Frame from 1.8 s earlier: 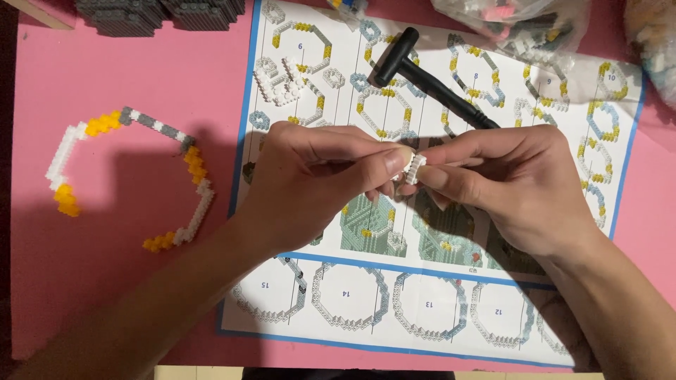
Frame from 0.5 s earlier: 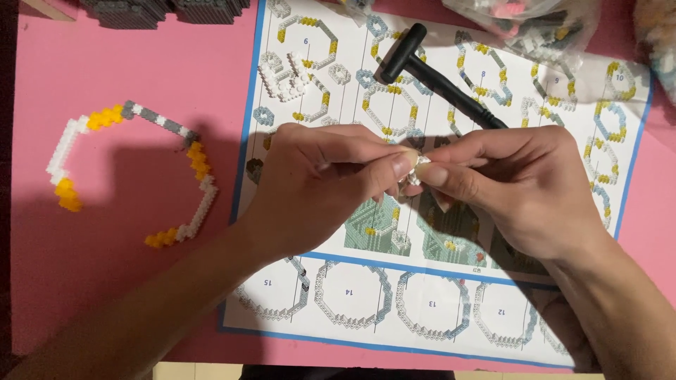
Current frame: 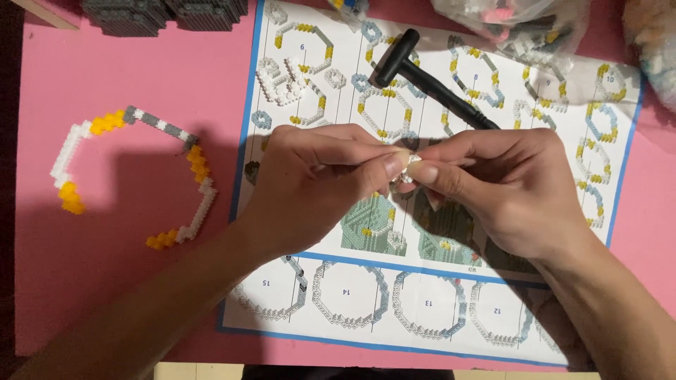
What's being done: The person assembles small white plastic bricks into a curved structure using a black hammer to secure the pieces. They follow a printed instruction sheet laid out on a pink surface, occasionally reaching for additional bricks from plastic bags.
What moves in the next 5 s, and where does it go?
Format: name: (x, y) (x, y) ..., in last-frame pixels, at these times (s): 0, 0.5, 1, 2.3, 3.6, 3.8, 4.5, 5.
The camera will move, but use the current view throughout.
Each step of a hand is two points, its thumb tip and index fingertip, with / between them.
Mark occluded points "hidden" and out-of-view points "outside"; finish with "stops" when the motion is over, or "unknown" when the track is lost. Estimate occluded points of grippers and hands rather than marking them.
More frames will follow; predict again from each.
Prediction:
black toy hammer: (432, 85) (432, 85) (438, 85) (502, 136) (480, 137) (461, 138) (471, 147) (462, 147)
small flat white brick piece: (409, 168) (406, 167) (387, 168) (387, 168) (383, 164) stops
left hand: (397, 163)/(408, 159) (418, 188)/(422, 144) (398, 186)/(388, 139) (375, 150)/(333, 44) (386, 174)/(358, 166) (382, 171)/(357, 167) (382, 168)/(371, 163) (382, 169)/(366, 165)
right hand: (417, 174)/(412, 167) (425, 161)/(416, 166) (486, 141)/(486, 95) (563, 102)/(540, 160) (540, 104)/(554, 171) (529, 104)/(547, 171) (528, 115)/(554, 166) (518, 115)/(556, 164)

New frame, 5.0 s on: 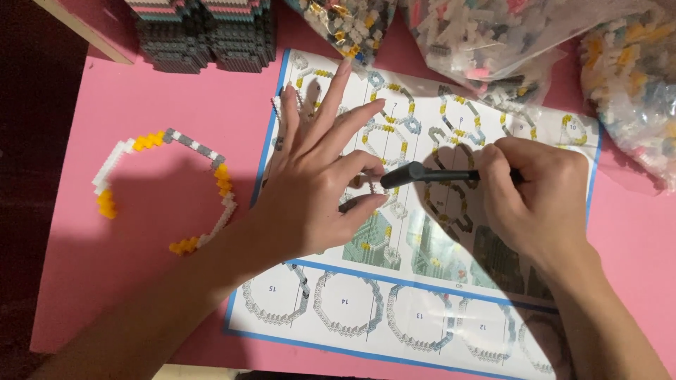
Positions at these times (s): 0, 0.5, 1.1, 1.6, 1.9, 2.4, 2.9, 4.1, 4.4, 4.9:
black toy hammer: (448, 176) (461, 169) (433, 124) stops
small flat white brick piece: (377, 187) (379, 186) (379, 186) (381, 190) (387, 191) (395, 186) (402, 188) (392, 194) (393, 190) (396, 185)
curved white brick assembly: (285, 104) hidden hidden (287, 107) (288, 110) (294, 106) (295, 108) (322, 95) (320, 97) (312, 95)
left hand: (381, 191)/(367, 187) (393, 207)/(373, 183) (305, 83)/(292, 83) (318, 115)/(296, 95) (313, 114)/(307, 95) (331, 118)/(282, 76) (320, 118)/(294, 80) (327, 98)/(327, 87) (321, 87)/(333, 83) (297, 66)/(333, 75)
right hand: (493, 153)/(524, 193) (508, 146)/(526, 191) (454, 147)/(475, 128) (381, 205)/(381, 181) (391, 208)/(399, 186) (394, 195)/(393, 182) (403, 194)/(400, 185) (394, 200)/(404, 188) (395, 197)/(402, 184) (400, 191)/(399, 175)

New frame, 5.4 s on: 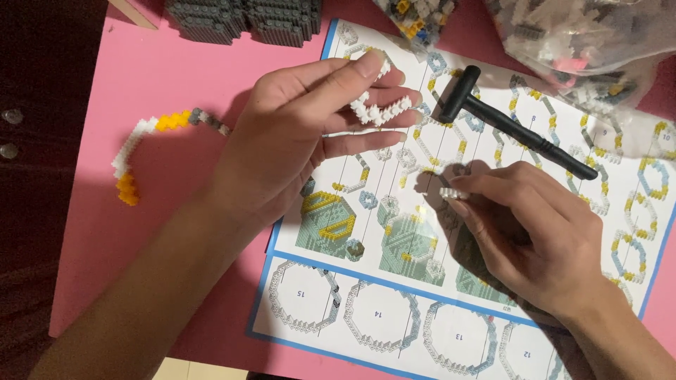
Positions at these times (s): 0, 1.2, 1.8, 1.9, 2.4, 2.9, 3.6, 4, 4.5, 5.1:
small flat white brick piece: (454, 193) (451, 193) (495, 182) (502, 175) (466, 199) stops
curved white brick assembly: (379, 100) (366, 97) (413, 154) (420, 161) (434, 208) stops
left hand: (382, 59)/(402, 77) (368, 60)/(379, 65) (422, 138)/(430, 127) (422, 135)/(431, 164) (449, 186)/(453, 203) (454, 184)/(456, 200) (450, 180)/(453, 203) (452, 182)/(461, 188) (453, 185)/(459, 190) (449, 188)/(459, 188)
right hand: (457, 203)/(461, 189) (460, 203)/(460, 188) (490, 197)/(503, 175) (498, 191)/(511, 167) (471, 212)/(463, 197) (469, 210)/(461, 203) stops

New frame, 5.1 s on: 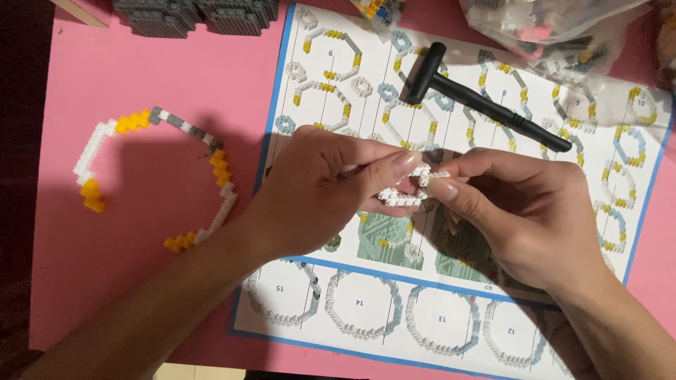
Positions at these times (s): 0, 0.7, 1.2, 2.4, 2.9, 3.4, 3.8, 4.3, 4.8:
small flat white brick piece: (436, 176) (433, 177) (437, 179) (434, 188) (436, 187) (437, 182) (434, 167) (397, 81) (465, 167)
curved white brick assembly: (405, 189) (402, 191) (407, 198) (406, 200) (406, 199) (408, 196) (406, 188) (380, 111) (437, 185)
left hand: (411, 164)/(426, 165) (411, 167)/(422, 159) (417, 166)/(427, 157) (415, 168)/(423, 194) (414, 171)/(429, 179) (417, 170)/(427, 167) (413, 155)/(420, 155) (363, 95)/(368, 98) (428, 171)/(420, 177)
right hand: (437, 187)/(436, 185) (433, 186)/(431, 185) (438, 187)/(431, 188) (431, 193)/(430, 196) (431, 192)/(431, 196) (434, 192)/(434, 192) (455, 180)/(443, 186) (439, 180)/(437, 187) (427, 202)/(437, 201)

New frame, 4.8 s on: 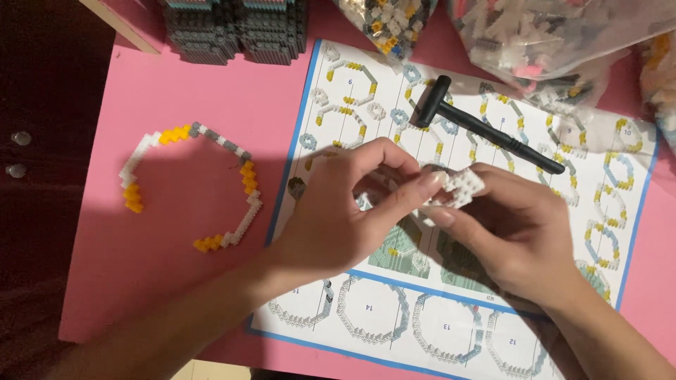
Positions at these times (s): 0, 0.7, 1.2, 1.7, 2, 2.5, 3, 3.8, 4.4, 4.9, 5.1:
curved white brick assembly: (443, 198) (423, 185) (411, 187) (413, 189) (412, 187) (412, 186) (413, 186) stops
left hand: (435, 184)/(427, 191) (300, 33)/(301, 69) (321, 162)/(323, 157) (326, 171)/(342, 163) (329, 174)/(349, 158) (332, 174)/(348, 156) (344, 192)/(360, 172) (336, 175)/(346, 155) (331, 178)/(344, 160) (322, 181)/(343, 164) (317, 172)/(339, 159)
right hand: (433, 215)/(442, 214) (442, 205)/(458, 177) (408, 223)/(437, 173) (409, 217)/(444, 176) (408, 213)/(436, 174) (405, 213)/(436, 172) (403, 215)/(435, 169) (402, 219)/(435, 170) (403, 219)/(435, 173) (401, 220)/(436, 175) (401, 221)/(439, 178)

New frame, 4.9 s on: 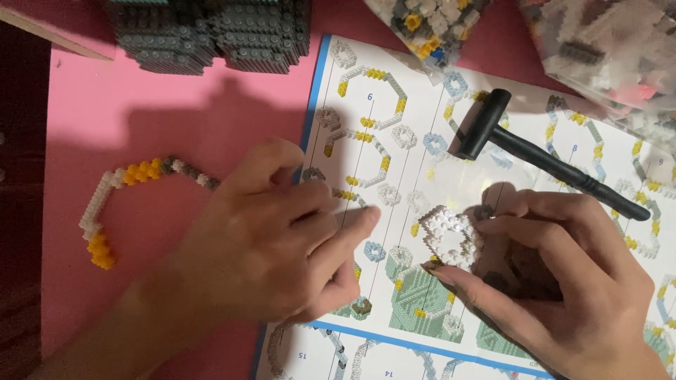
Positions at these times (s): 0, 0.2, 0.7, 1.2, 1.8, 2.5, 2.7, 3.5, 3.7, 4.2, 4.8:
curved white brick assembly: (452, 237) (451, 238) (452, 236) (456, 254) (444, 298) (441, 302) (441, 303) (440, 313) stops
left hand: (338, 236)/(366, 213) (332, 224)/(360, 207) (342, 223)/(365, 201) (392, 234)/(395, 220) (436, 286)/(440, 294) (439, 293)/(456, 286) (437, 296)/(455, 286) (435, 298)/(446, 308) (438, 302)/(450, 311) (437, 305)/(450, 320) (438, 309)/(448, 321)
right hand: (436, 273)/(487, 222) (436, 273)/(491, 225) (442, 270)/(486, 218) (453, 290)/(500, 243) (475, 294)/(476, 292) (471, 300)/(458, 275) (467, 306)/(453, 266) (468, 312)/(454, 286) (466, 314)/(452, 287) (467, 309)/(451, 280) (465, 316)/(455, 293)

